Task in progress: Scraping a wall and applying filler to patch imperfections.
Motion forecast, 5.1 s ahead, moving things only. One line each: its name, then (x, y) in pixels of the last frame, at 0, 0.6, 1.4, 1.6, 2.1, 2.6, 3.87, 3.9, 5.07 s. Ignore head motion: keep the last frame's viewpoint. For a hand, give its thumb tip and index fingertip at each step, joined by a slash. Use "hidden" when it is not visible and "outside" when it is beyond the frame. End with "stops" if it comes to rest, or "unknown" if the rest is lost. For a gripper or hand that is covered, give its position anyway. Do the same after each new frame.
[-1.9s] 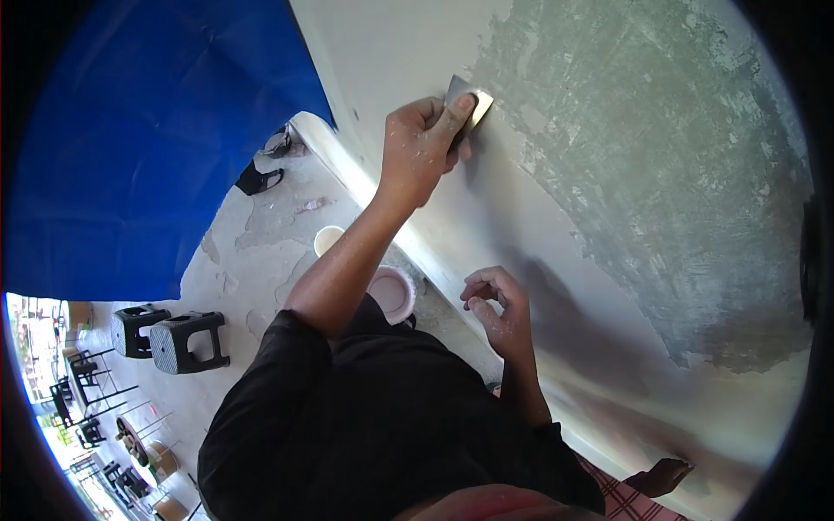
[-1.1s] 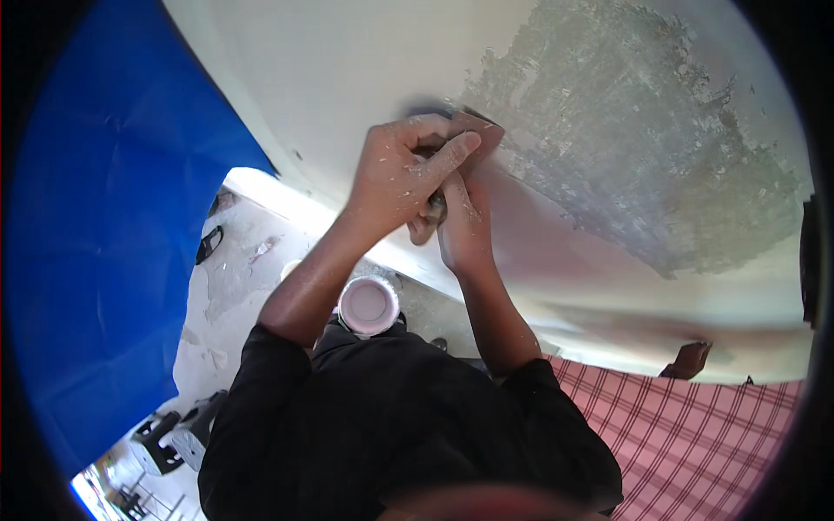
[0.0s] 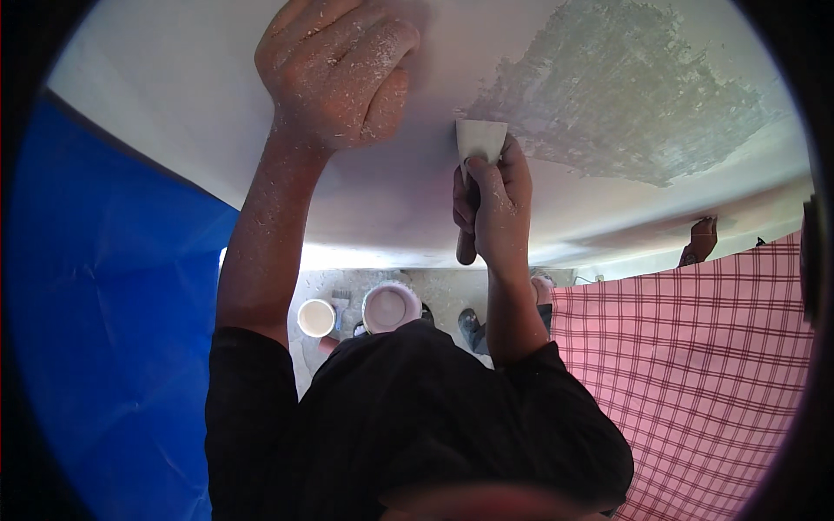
metal putty knife with wooden handle: (477, 167) (512, 130) (528, 117) (532, 114) (536, 123) (540, 123) (542, 120) (544, 121) (492, 306)
left hand: (404, 50)/(392, 43) (400, 48)/(419, 21) (444, 42)/(442, 5) (440, 42)/(441, 5) (429, 39)/(440, 10) (432, 43)/(437, 12) (433, 37)/(434, 4) (432, 40)/(435, 6) (425, 101)/(436, 46)
right hand: (476, 157)/(475, 147) (515, 112)/(505, 115) (534, 99)/(521, 113) (538, 97)/(530, 119) (543, 100)/(538, 129) (547, 97)/(540, 129) (547, 87)/(538, 114) (547, 89)/(539, 116) (488, 302)/(492, 305)

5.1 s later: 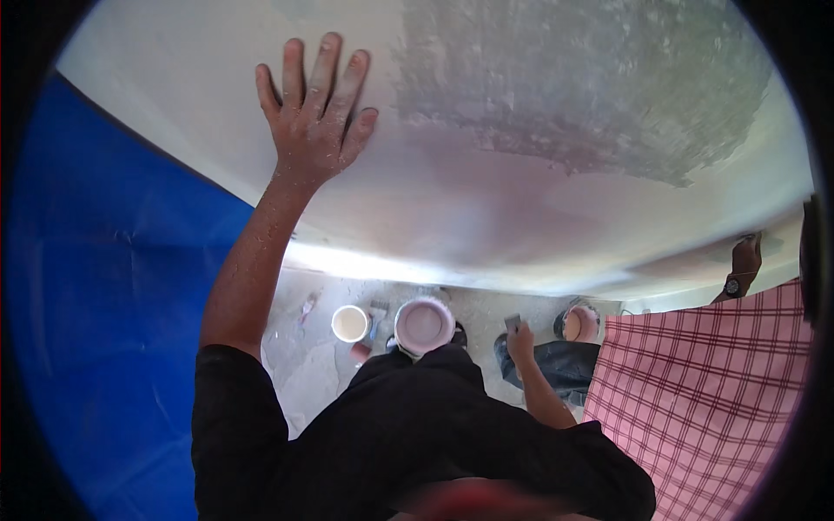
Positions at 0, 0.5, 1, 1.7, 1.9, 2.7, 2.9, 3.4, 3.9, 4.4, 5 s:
metal putty knife with wooden handle: (515, 332) (526, 370) (532, 320) (540, 296) (548, 264) (583, 240) (581, 211) (577, 225) (586, 228) (584, 231) (580, 230)
left hand: (378, 110)/(371, 59) (413, 95)/(389, 30) (454, 109)/(422, 42) (476, 229)/(459, 199) (539, 243)/(541, 235) (599, 218)/(597, 232) (597, 192)/(597, 207) (595, 208)/(589, 226) (606, 212)/(598, 234) (603, 217)/(595, 235) (599, 215)/(594, 224)
right hand: (510, 328)/(515, 331) (521, 367)/(524, 370) (530, 314)/(531, 317) (537, 280)/(535, 292) (552, 243)/(547, 252) (572, 254)/(562, 269) (575, 230)/(567, 236) (565, 246)/(554, 251) (576, 249)/(563, 254) (575, 251)/(560, 258) (569, 247)/(548, 253)

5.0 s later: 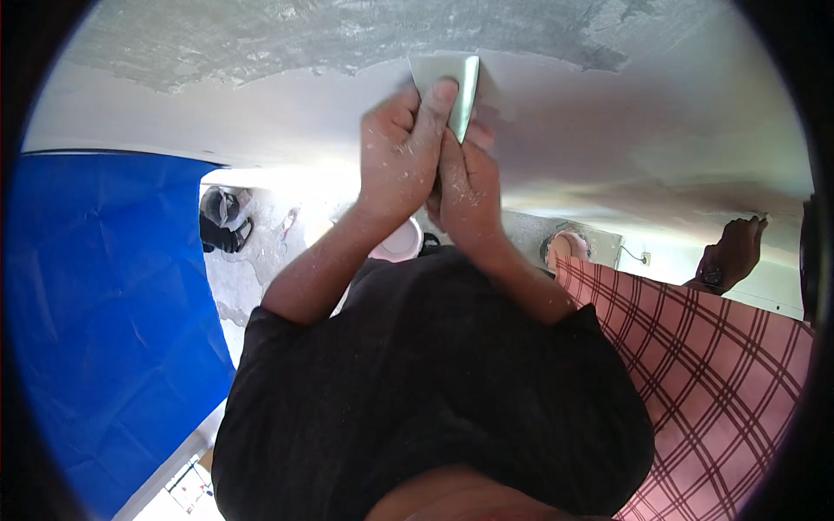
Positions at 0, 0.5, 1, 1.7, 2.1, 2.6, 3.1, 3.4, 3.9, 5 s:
metal putty knife with wooden handle: (444, 112) (426, 97) (370, 104) (339, 133) (314, 131) (279, 132) (251, 128) (241, 128) (249, 137) (275, 136)
left hand: (443, 83)/(467, 102) (424, 65)/(449, 89) (357, 78)/(389, 102) (317, 111)/(345, 132) (298, 111)/(320, 126) (266, 113)/(266, 144) (239, 109)/(244, 137) (234, 105)/(241, 134) (235, 115)/(256, 125) (253, 117)/(279, 120)
right hand: (439, 136)/(417, 146) (420, 123)/(401, 132) (375, 132)/(365, 144) (346, 161)/(339, 170) (311, 151)/(304, 175) (281, 146)/(278, 179) (250, 143)/(253, 173) (247, 143)/(242, 179) (258, 155)/(251, 190) (291, 153)/(293, 189)

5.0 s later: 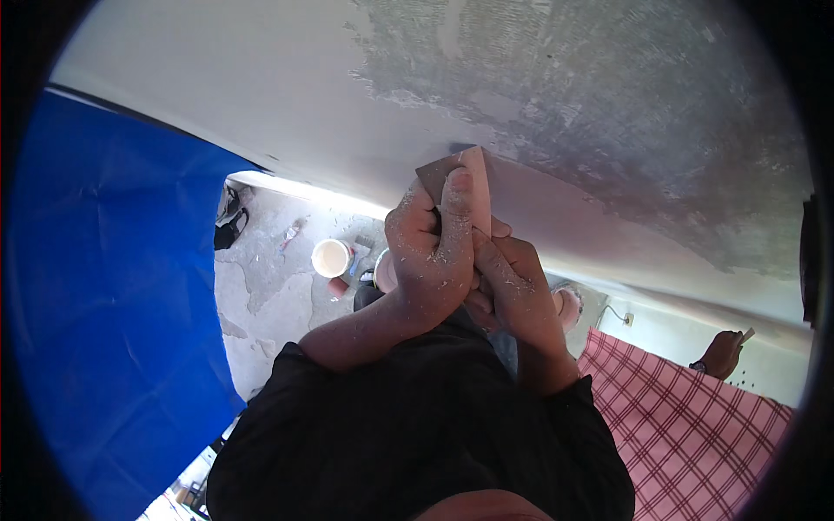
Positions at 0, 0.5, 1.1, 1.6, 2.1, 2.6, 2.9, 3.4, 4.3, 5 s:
metal putty knife with wooden handle: (467, 208) (457, 210) (567, 265) (486, 192) (458, 188) (418, 176) (407, 172) (372, 158) (446, 169) (489, 245)
left hand: (456, 177)/(473, 190) (441, 183)/(456, 190) (444, 168)/(481, 141) (313, 100)/(286, 41) (322, 103)/(283, 42) (316, 104)/(279, 43) (319, 103)/(289, 42) (321, 101)/(283, 39) (333, 107)/(302, 42) (432, 117)/(390, 47)
right hand: (478, 236)/(468, 276) (463, 233)/(460, 279) (552, 271)/(521, 263) (483, 186)/(448, 207) (469, 181)/(426, 193) (422, 167)/(382, 187) (411, 162)/(373, 180) (371, 149)/(339, 176) (446, 156)/(422, 189) (498, 228)/(470, 255)

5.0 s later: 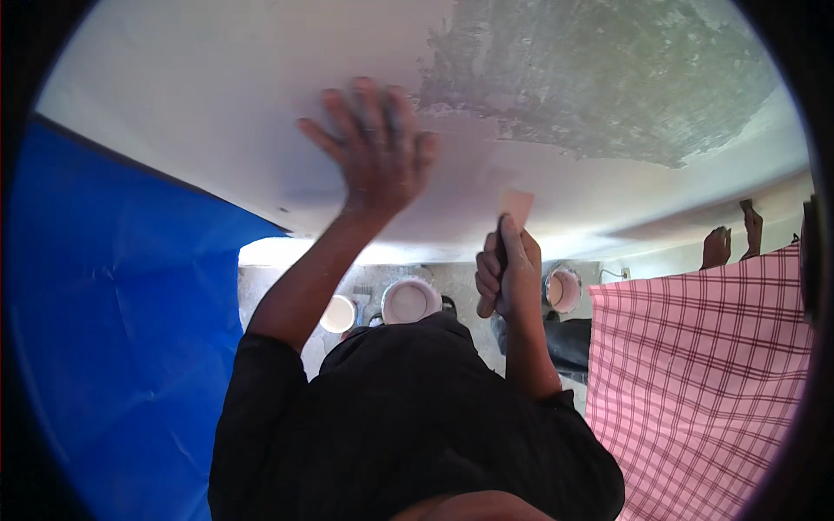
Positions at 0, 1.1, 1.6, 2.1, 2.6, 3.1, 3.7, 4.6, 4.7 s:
metal putty knife with wooden handle: (508, 232) (536, 143) (531, 145) (531, 153) (524, 174) (518, 190) (584, 241) (512, 197) (513, 193)
left hand: (436, 141)/(399, 89) (397, 184)/(382, 137) (415, 206)/(386, 144) (378, 173)/(335, 113) (350, 183)/(338, 136) (378, 178)/(349, 131) (438, 137)/(425, 88) (516, 173)/(522, 177) (517, 160)/(525, 166)
right hand: (511, 216)/(495, 246) (529, 153)/(541, 159) (532, 161)/(535, 139) (526, 159)/(539, 172) (515, 172)/(515, 187) (520, 181)/(510, 206) (585, 229)/(574, 249) (515, 213)/(501, 233) (510, 215)/(496, 237)

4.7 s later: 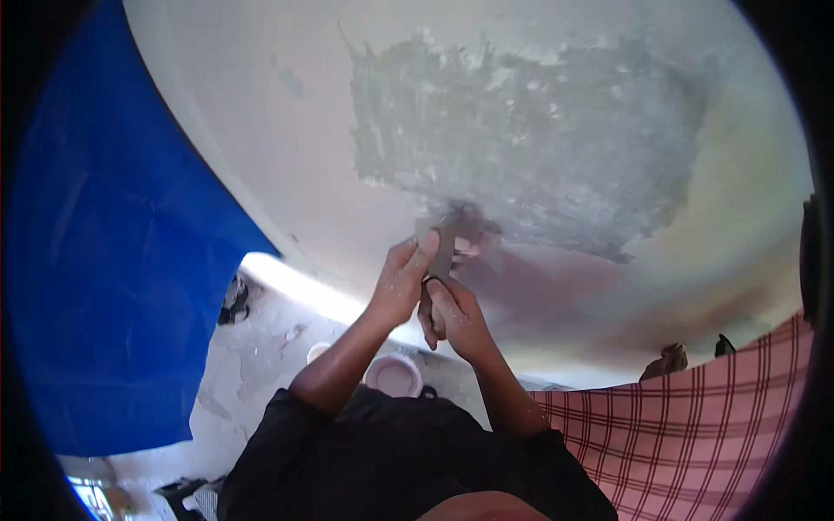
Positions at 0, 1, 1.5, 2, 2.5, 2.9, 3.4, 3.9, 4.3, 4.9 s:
metal putty knife with wooden handle: (438, 260) (426, 231) (436, 244) (425, 244) (408, 251) (380, 240) (388, 229) (386, 212) (354, 213) (368, 184)
left hand: (431, 228)/(458, 243) (408, 209)/(438, 248) (407, 219)/(445, 252) (399, 214)/(434, 260) (390, 231)/(421, 260) (379, 210)/(394, 243) (385, 208)/(393, 241) (379, 187)/(392, 222) (356, 183)/(374, 220) (371, 142)/(392, 183)
right hand: (435, 280)/(422, 297) (432, 277)/(434, 281) (452, 293)/(447, 297) (423, 302)/(431, 306) (412, 288)/(416, 294) (372, 262)/(363, 279) (383, 243)/(371, 261) (382, 229)/(387, 229) (482, 304)/(470, 297) (547, 286)/(540, 288)

